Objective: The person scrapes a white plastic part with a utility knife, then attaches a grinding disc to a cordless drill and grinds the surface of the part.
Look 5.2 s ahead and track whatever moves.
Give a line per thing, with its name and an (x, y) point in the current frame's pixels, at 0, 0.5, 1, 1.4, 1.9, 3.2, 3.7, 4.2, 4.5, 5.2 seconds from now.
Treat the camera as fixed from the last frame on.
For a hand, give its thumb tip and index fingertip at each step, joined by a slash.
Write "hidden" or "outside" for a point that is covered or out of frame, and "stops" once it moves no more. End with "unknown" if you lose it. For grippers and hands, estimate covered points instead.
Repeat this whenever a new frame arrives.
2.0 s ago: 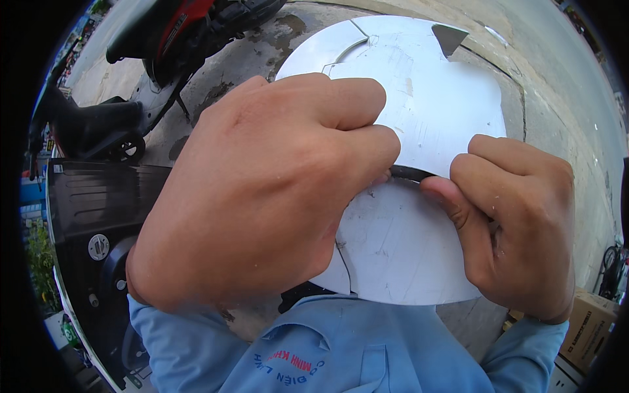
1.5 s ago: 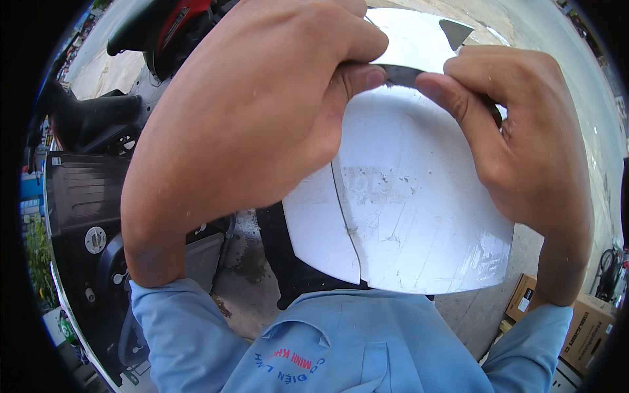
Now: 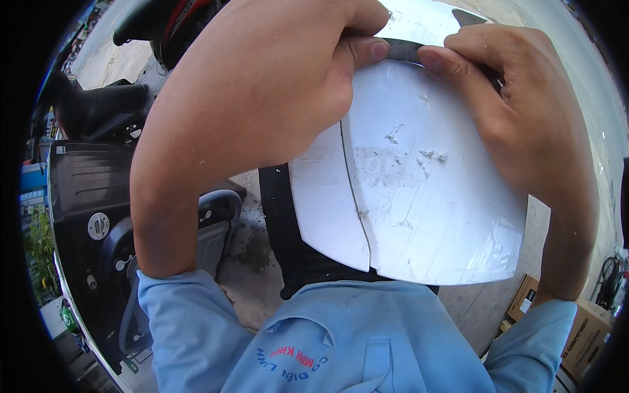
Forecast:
utility knife blade: (405, 50) (413, 176) (410, 143) (435, 107) (409, 164) (371, 119) (403, 119) (426, 231) (410, 189) (433, 117)
left hand: (355, 63)/(348, 56) (354, 170)/(348, 156) (353, 156)/(341, 144) (385, 118)/(378, 106) (365, 151)/(355, 143) (332, 152)/(306, 146) (351, 132)/(346, 118) (345, 211)/(343, 196) (357, 190)/(353, 184) (386, 111)/(381, 96)
right hand: (441, 66)/(461, 68) (431, 171)/(482, 192) (441, 152)/(494, 177) (454, 130)/(499, 158) (436, 163)/(482, 186) (413, 128)/(470, 151) (435, 132)/(472, 148) (447, 216)/(496, 237) (437, 190)/(483, 214) (460, 144)/(480, 154)

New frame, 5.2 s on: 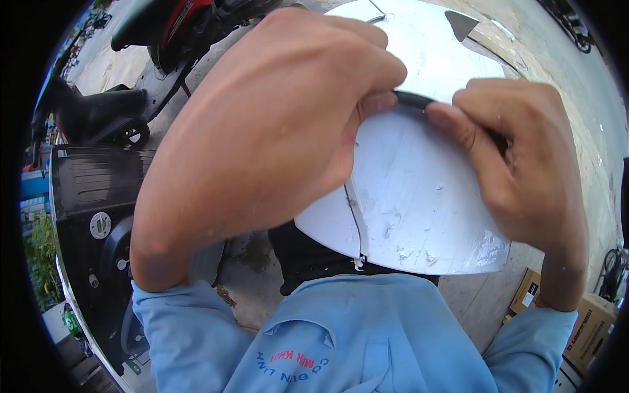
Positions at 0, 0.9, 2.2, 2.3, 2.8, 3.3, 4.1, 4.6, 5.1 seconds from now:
white plastic air conditioner cover: (403, 123) (403, 123) (403, 123) (403, 123) (403, 123) (403, 123) (403, 123) (400, 139) (396, 148)
utility knife blade: (413, 100) (415, 134) (354, 18) (356, 59) (373, 104) (381, 73) (411, 253) hidden hidden
left hand: (367, 97)/(360, 84) (355, 107)/(360, 101) (318, 14)/(313, 8) (320, 66)/(317, 59) (327, 98)/(319, 89) (341, 73)/(336, 66) (356, 251)/(329, 235) (215, 194)/(253, 110) (311, 352)/(375, 253)
right hand: (441, 124)/(464, 135) (442, 140)/(469, 150) (387, 18)/(425, 42) (387, 55)/(431, 83) (411, 100)/(447, 113) (420, 86)/(447, 103) (428, 263)/(486, 275) (523, 123)/(511, 144) (504, 120)/(486, 141)

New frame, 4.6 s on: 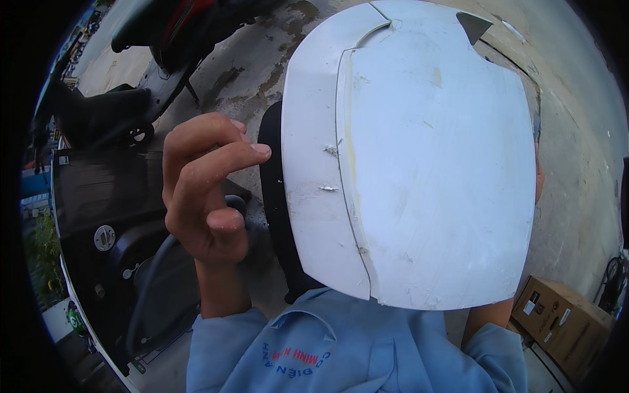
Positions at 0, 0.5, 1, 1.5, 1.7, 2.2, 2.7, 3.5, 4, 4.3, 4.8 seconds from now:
white plastic air conditioner cover: (408, 152) (404, 161) (408, 160) (415, 167) (396, 168) (407, 159) (418, 158) (445, 162) (433, 169) hidden hidden
utility knife blade: hidden hidden hidden hidden hidden hidden hidden (428, 131) (412, 160) (431, 164) (412, 238)
left hand: (219, 262)/(252, 150) (316, 388)/(378, 299) (283, 299)/(375, 189) (306, 251)/(393, 132) (334, 370)/(402, 251) (187, 67)/outside (284, 47)/(330, 41) (326, 69)/(345, 59) (321, 76)/(341, 59) unknown
right hand: (535, 143)/(522, 164) (516, 138)/(496, 159) (516, 142)/(497, 160) (511, 141)/(497, 164) (513, 142)/(499, 166) (513, 139)/(499, 158) (533, 146)/(522, 143) (520, 167)/(507, 144) (471, 191)/(458, 167) (479, 204)/(463, 180) (467, 228)/(438, 209)

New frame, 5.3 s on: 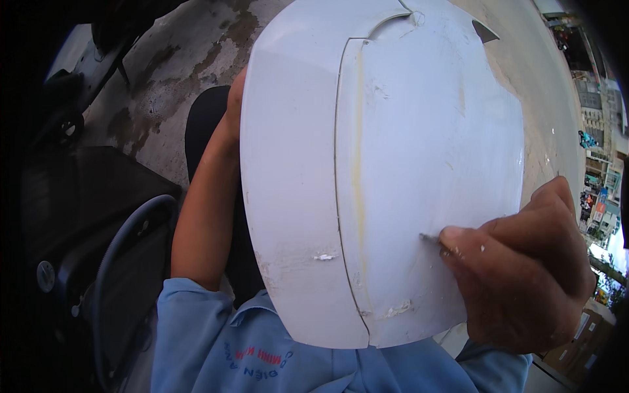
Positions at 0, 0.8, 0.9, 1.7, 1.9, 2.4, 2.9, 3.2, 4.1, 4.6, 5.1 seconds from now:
white plastic air conditioner cover: hidden (348, 83) (343, 76) (138, 33) (145, 36) (153, 28) (154, 64) (146, 45) hidden hidden hidden
utility knife blade: (432, 239) (512, 214) (513, 218) (459, 143) (416, 135) (369, 129) (363, 125) (366, 114) hidden hidden hidden
right hand: (450, 254)/(447, 249) (503, 186)/(498, 180) (503, 187)/(497, 180) (465, 130)/(464, 129) (397, 131)/(397, 130) (371, 126)/(372, 127) (371, 124)/(372, 125) (390, 86)/(392, 97) (409, 178)/(371, 188) unknown

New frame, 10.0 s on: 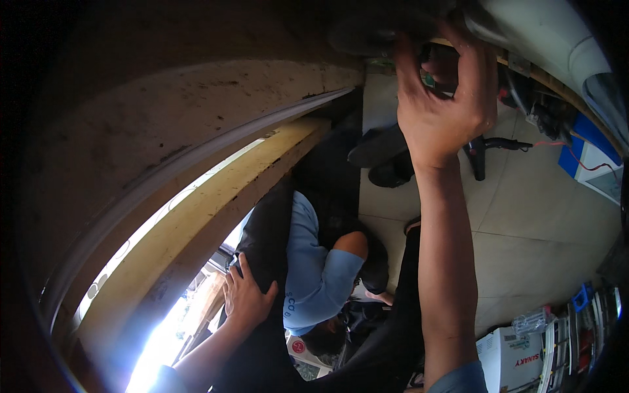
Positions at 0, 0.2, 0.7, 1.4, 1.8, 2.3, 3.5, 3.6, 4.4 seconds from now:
dark gray grinding disc: (383, 25) (394, 34) (405, 200) (331, 240) (330, 229) (373, 244) hidden hidden hidden
left hand: (272, 286)/(237, 255) (272, 286)/(238, 255) (272, 285)/(238, 255) (328, 257)/(321, 223) (327, 233)/(328, 214) (357, 244)/(359, 226) (264, 264)/(270, 240) (268, 264)/(274, 241) (321, 242)/(328, 217)
right hand: (400, 36)/(433, 24) (406, 56)/(445, 44) (441, 204)/(425, 195) (357, 243)/(352, 233) (390, 216)/(387, 198) (403, 256)/(401, 227) (502, 137)/(505, 136) (506, 135)/(512, 134) (550, 84)/(558, 79)

